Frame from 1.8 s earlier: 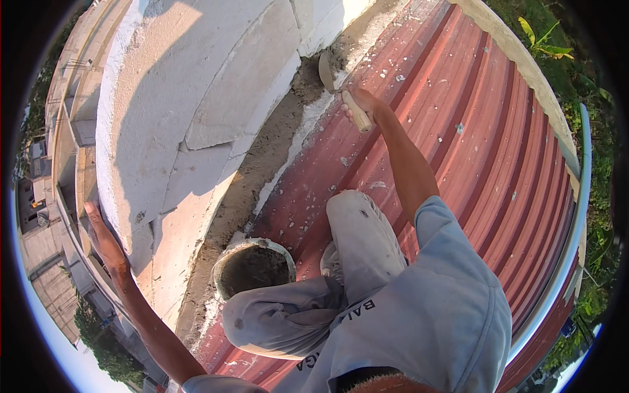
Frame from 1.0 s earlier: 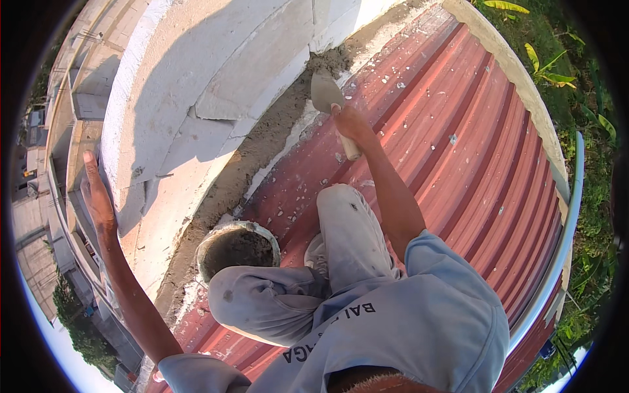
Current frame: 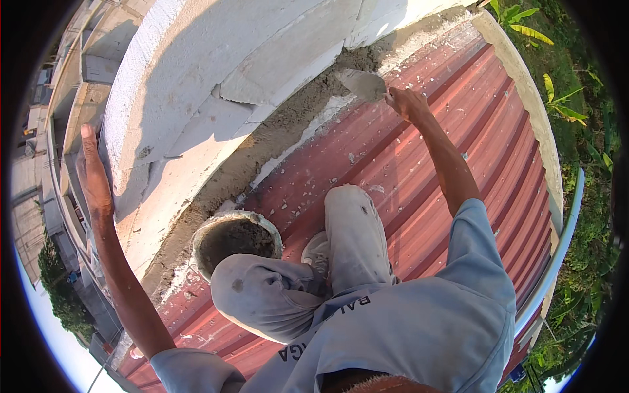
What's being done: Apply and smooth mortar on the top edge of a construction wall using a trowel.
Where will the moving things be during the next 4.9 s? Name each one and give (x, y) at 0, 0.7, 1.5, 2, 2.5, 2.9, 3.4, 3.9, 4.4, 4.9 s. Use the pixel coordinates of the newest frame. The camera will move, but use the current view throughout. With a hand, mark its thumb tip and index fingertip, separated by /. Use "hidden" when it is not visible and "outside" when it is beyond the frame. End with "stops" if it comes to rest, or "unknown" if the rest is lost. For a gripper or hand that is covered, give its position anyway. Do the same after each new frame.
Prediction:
metal trowel with wooden handle: (374, 90) (323, 128) (338, 106) (380, 77) (307, 137) (255, 189) (359, 91) (398, 71) (279, 179) (278, 228)
left hand: (85, 131)/(88, 131) (85, 122)/(91, 119) (86, 129)/(91, 122) (85, 131)/(81, 128) (93, 121)/(97, 115) (92, 124)/(92, 112) (90, 135)/(90, 112) (78, 143)/(84, 122) (76, 216)/(72, 192) (199, 248)/(207, 241)
right hand: (384, 97)/(393, 95) (327, 133)/(329, 147) (347, 112)/(356, 108) (388, 80)/(394, 91) (314, 141)/(320, 153) (271, 193)/(278, 182) (371, 98)/(377, 93) (395, 74)/(395, 86) (292, 181)/(301, 187) (321, 237)/(300, 224)

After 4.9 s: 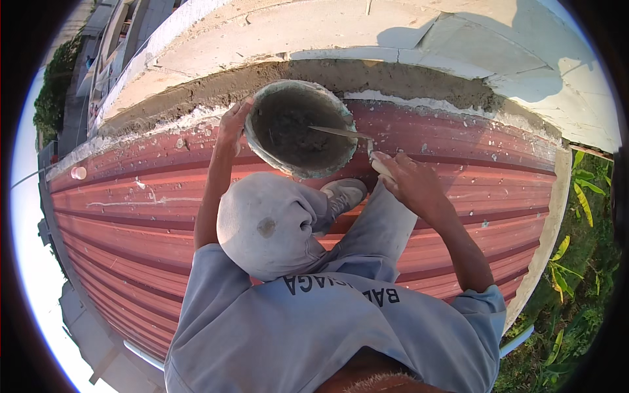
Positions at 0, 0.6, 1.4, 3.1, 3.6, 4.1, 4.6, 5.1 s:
metal trowel with wooden handle: (358, 137) (359, 136) (351, 168) (512, 199) (503, 120) (479, 118) (455, 82) (467, 108)
mortar bucket: (300, 130) (340, 144) (339, 138) hidden hidden hidden (283, 82) hidden
left hand: (254, 99)/(261, 102) (320, 99)/(325, 98) (304, 100)/(314, 103) unknown
right hand: (385, 174)/(380, 149) (377, 161)/(371, 149) (368, 188)/(363, 176) (497, 193)/(496, 190) (485, 109)/(486, 111) (481, 134)/(472, 127) (458, 92)/(446, 84) (466, 119)/(457, 112)

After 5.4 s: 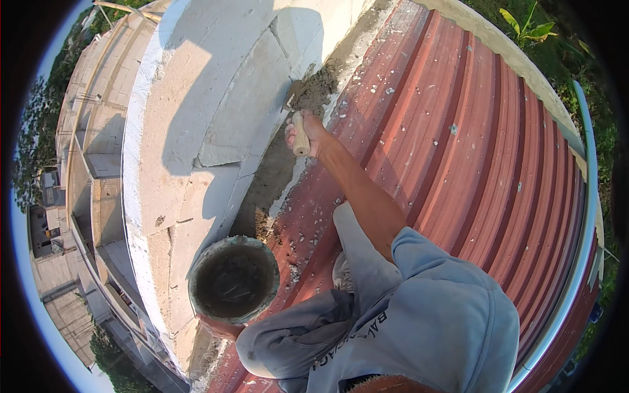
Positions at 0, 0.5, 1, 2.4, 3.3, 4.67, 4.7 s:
metal trowel with wooden handle: (293, 109) (308, 111) (314, 129) (297, 176) (339, 194) (371, 158) (381, 157)
mortar bucket: hidden hidden hidden (235, 276) (313, 216) (308, 233) (310, 239)
right hand: (300, 111)/(289, 121) (314, 109)/(305, 114) (331, 129)/(329, 145) (305, 188)/(312, 183) (367, 235)/(352, 214) (394, 210)/(391, 173) (398, 208)/(396, 172)

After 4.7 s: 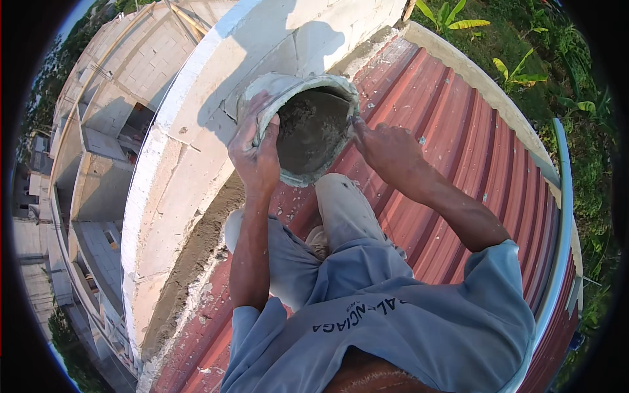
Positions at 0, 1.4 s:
metal trowel with wooden handle: (350, 108) (436, 73)
mortar bucket: (302, 128) (275, 171)
left hand: (274, 117)/(269, 99) (220, 168)/(220, 158)
right hand: (361, 143)/(360, 122) (419, 89)/(425, 85)

